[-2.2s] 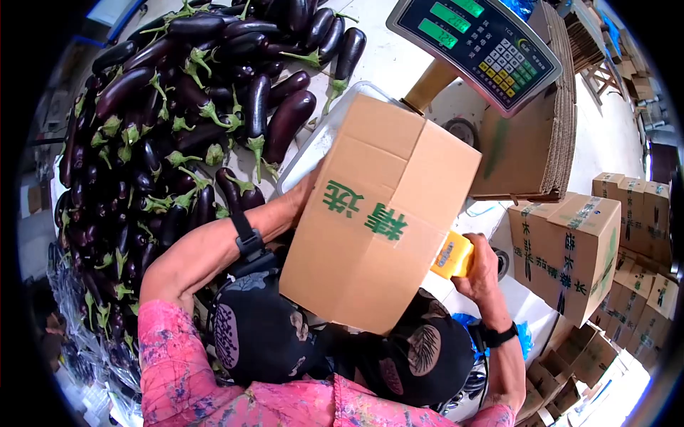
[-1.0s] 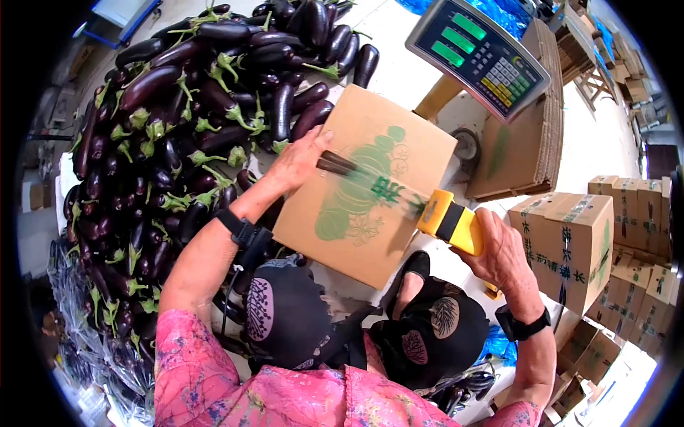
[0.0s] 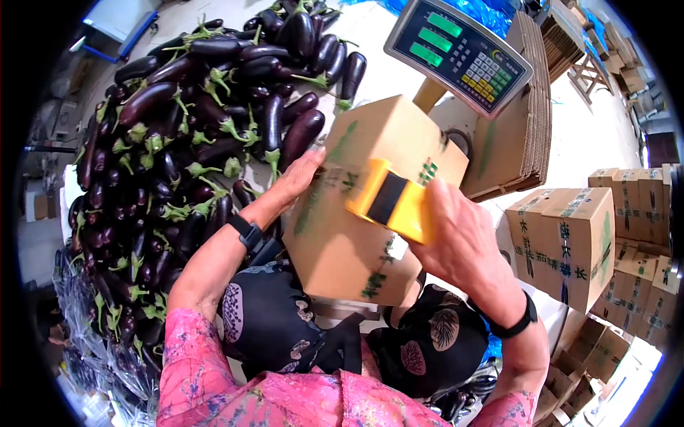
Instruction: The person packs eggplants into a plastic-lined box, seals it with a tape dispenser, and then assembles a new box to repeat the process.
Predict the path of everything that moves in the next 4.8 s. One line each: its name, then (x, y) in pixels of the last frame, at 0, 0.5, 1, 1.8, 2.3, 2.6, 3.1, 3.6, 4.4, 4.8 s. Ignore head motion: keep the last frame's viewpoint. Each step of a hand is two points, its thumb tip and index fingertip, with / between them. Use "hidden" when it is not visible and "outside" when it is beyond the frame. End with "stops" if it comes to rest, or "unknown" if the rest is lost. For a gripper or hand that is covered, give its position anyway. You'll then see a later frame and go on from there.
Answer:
printed cardboard box: (369, 203) (337, 205) (344, 189) (338, 187) (386, 206) (405, 233) (385, 231) (380, 202) (361, 219) (358, 216)
yellow tape dispenser: (393, 203) (340, 181) (410, 217) (418, 226) (492, 239) (509, 194) (433, 167) (492, 184) (468, 246) (463, 240)
left hand: (325, 147)/(337, 154) (315, 141)/(315, 130) (308, 139)/(308, 131) (303, 136)/(308, 137) (382, 206)/(376, 132) (398, 247)/(431, 214) (313, 211)/(334, 231) (304, 130)/(306, 142) (345, 135)/(347, 128) (361, 160)/(343, 140)
right hand: (410, 232)/(435, 203) (360, 214)/(385, 175) (415, 239)/(439, 216) (433, 239)/(437, 227) (488, 247)/(495, 232) (516, 200)/(505, 182) (431, 160)/(429, 162) (501, 190)/(485, 174) (477, 245)/(467, 225) (463, 239)/(463, 226)

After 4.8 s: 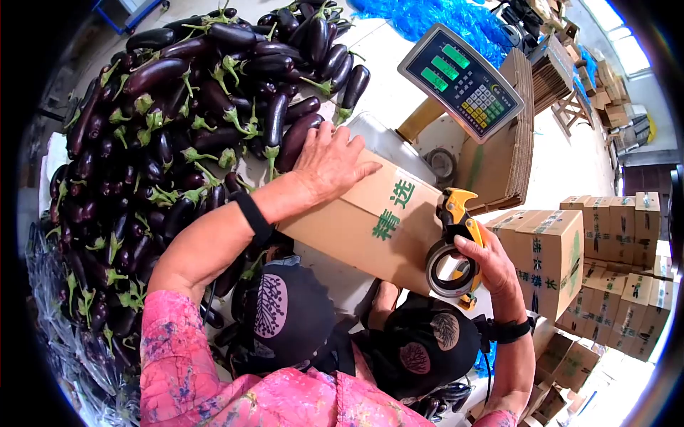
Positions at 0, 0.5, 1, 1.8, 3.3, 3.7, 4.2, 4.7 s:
printed cardboard box: (363, 213) (356, 216) (319, 226) (319, 226) (342, 209) (328, 211) (379, 207) (430, 217)
yellow tape dispenser: (456, 240) (422, 208) (384, 181) (370, 192) (362, 193) (349, 188) (460, 247) (472, 260)
left hand: (372, 163)/(357, 144) (371, 154)/(356, 140) (330, 142)/(343, 169) (246, 138)/(247, 147) (315, 156)/(319, 157) (336, 140)/(331, 125) stops
right hand: (459, 237)/(454, 230) (413, 240)/(441, 205) (374, 224)/(405, 170) (375, 228)/(397, 187) (359, 217)/(374, 176) (361, 217)/(375, 180) (461, 267)/(482, 238) (468, 275)/(486, 255)

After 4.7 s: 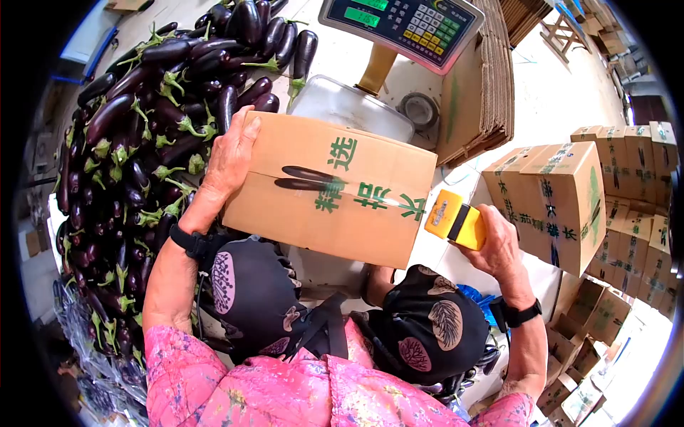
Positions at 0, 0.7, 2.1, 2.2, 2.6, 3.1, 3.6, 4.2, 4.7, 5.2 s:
printed cardboard box: (331, 190) (357, 200) (373, 202) (369, 202) (377, 208) (360, 201) (392, 193) (577, 248) (605, 214) (606, 214)
yellow tape dispenser: (455, 221) (419, 234) (453, 238) stops
left hand: (254, 120)/(250, 105) (255, 113)/(256, 104) (326, 140)/(317, 90) (347, 169)/(358, 123) (316, 153)/(337, 115) (273, 118)/(309, 119) (317, 104)/(355, 112) (660, 136)/(646, 155) (650, 191)/(633, 186) (600, 209)/(618, 182)
right hand: (456, 239)/(476, 212) (421, 241)/(436, 227) (393, 192)/(416, 150) (374, 187)/(397, 143) (433, 216)/(461, 176) (440, 187)/(422, 174) (431, 215)/(412, 214) (626, 323)/(624, 297) (614, 286)/(611, 269) (607, 284)/(607, 271)

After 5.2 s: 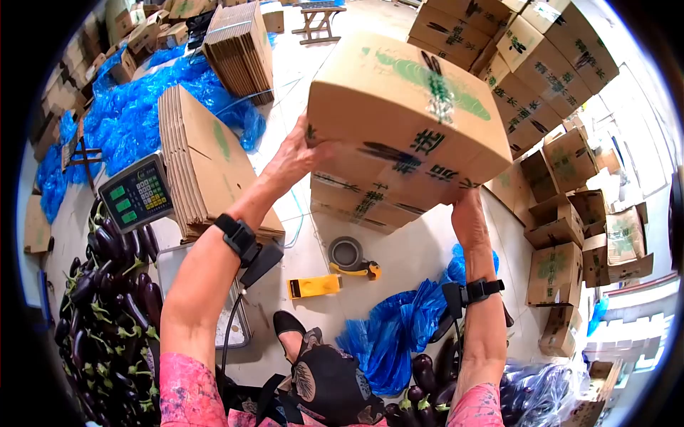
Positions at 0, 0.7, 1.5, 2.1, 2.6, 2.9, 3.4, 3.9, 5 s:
printed cardboard box: (406, 123) (403, 118) (389, 126) stops
folding cardboard box marked 5+: (222, 158) (222, 158) (222, 158) (222, 158) (248, 148) (261, 145) (130, 178) (169, 326) (165, 326)
left hand: (339, 150)/(331, 105) (332, 155)/(318, 126) (193, 228)/(172, 201) (209, 225)/(184, 192) (201, 199)/(181, 173) (173, 234)/(161, 209) (99, 316)/(102, 302) (72, 336)/(76, 316) (126, 363)/(113, 338)
right hand: (464, 176)/(460, 162) (426, 187)/(439, 169) (191, 186)/(216, 173) (190, 179)/(208, 168) (226, 167)/(237, 158) (257, 172)/(258, 161) unknown

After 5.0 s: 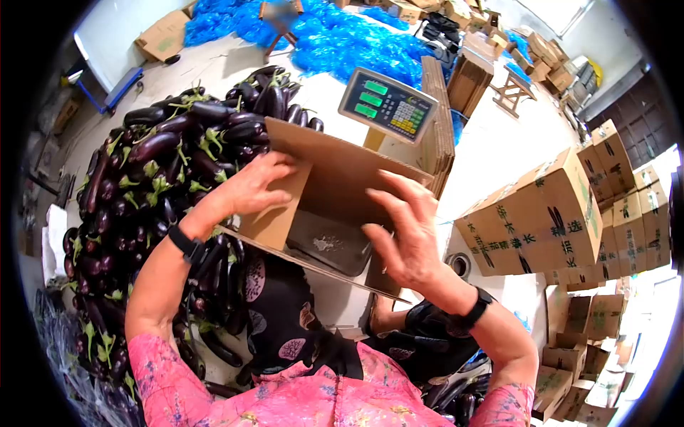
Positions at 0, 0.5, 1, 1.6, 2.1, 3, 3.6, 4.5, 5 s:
yellow tape dispenser: (430, 270) (430, 270) (430, 270) (430, 270) (430, 270) (426, 267) (469, 234) (388, 181) (384, 187)
folding cardboard box marked 5+: (326, 208) (326, 204) (323, 202) (317, 212) (324, 209) (357, 223) (358, 222) (303, 208) (277, 212)
left hand: (284, 201)/(290, 170) (235, 202)/(239, 162) (261, 158)/(252, 145) (273, 150)/(285, 145) (276, 157)/(279, 151) (318, 154)/(316, 154) (315, 154)/(316, 152) (298, 153)/(295, 139) (319, 175)/(331, 177)
right hand: (373, 227)/(378, 189) (301, 243)/(288, 206) (361, 171)/(386, 163) (332, 247)/(341, 195) (367, 189)/(387, 167) (429, 277)/(438, 261) (469, 239)/(472, 228) (364, 217)/(380, 178) (362, 223)/(374, 173)

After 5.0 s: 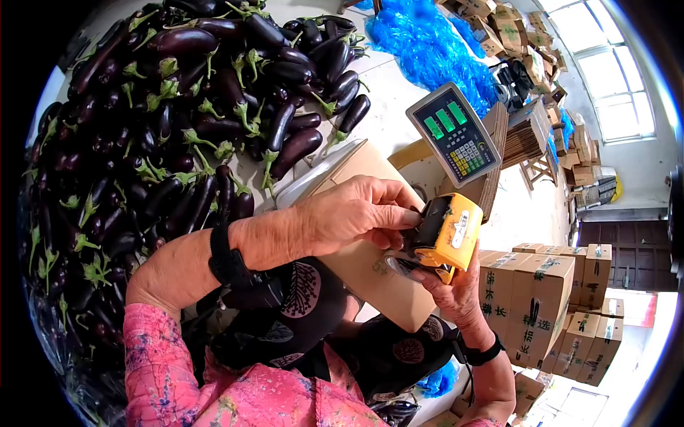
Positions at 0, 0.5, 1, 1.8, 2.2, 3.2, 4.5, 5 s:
yellow tape dispenser: (440, 237) (407, 221) (406, 223) (377, 204) (371, 207) (426, 243) (440, 306) (442, 304)
folding cardboard box marked 5+: (369, 251) (369, 251) (369, 251) (343, 225) (346, 228) (375, 245) (456, 284) (475, 293)
left hand: (414, 215)/(419, 219) (373, 188)/(370, 198) (295, 121)/(291, 128) (316, 168)/(308, 177) (306, 186)/(301, 189) (381, 166)/(378, 145) (424, 250)/(451, 223) (446, 271)/(466, 248)
right hand: (413, 271)/(447, 225) (388, 276)/(436, 216) (398, 268)/(441, 224) (386, 250)/(420, 208) (384, 250)/(415, 208) (413, 271)/(444, 241) (408, 308)/(428, 286) (412, 304)/(431, 291)

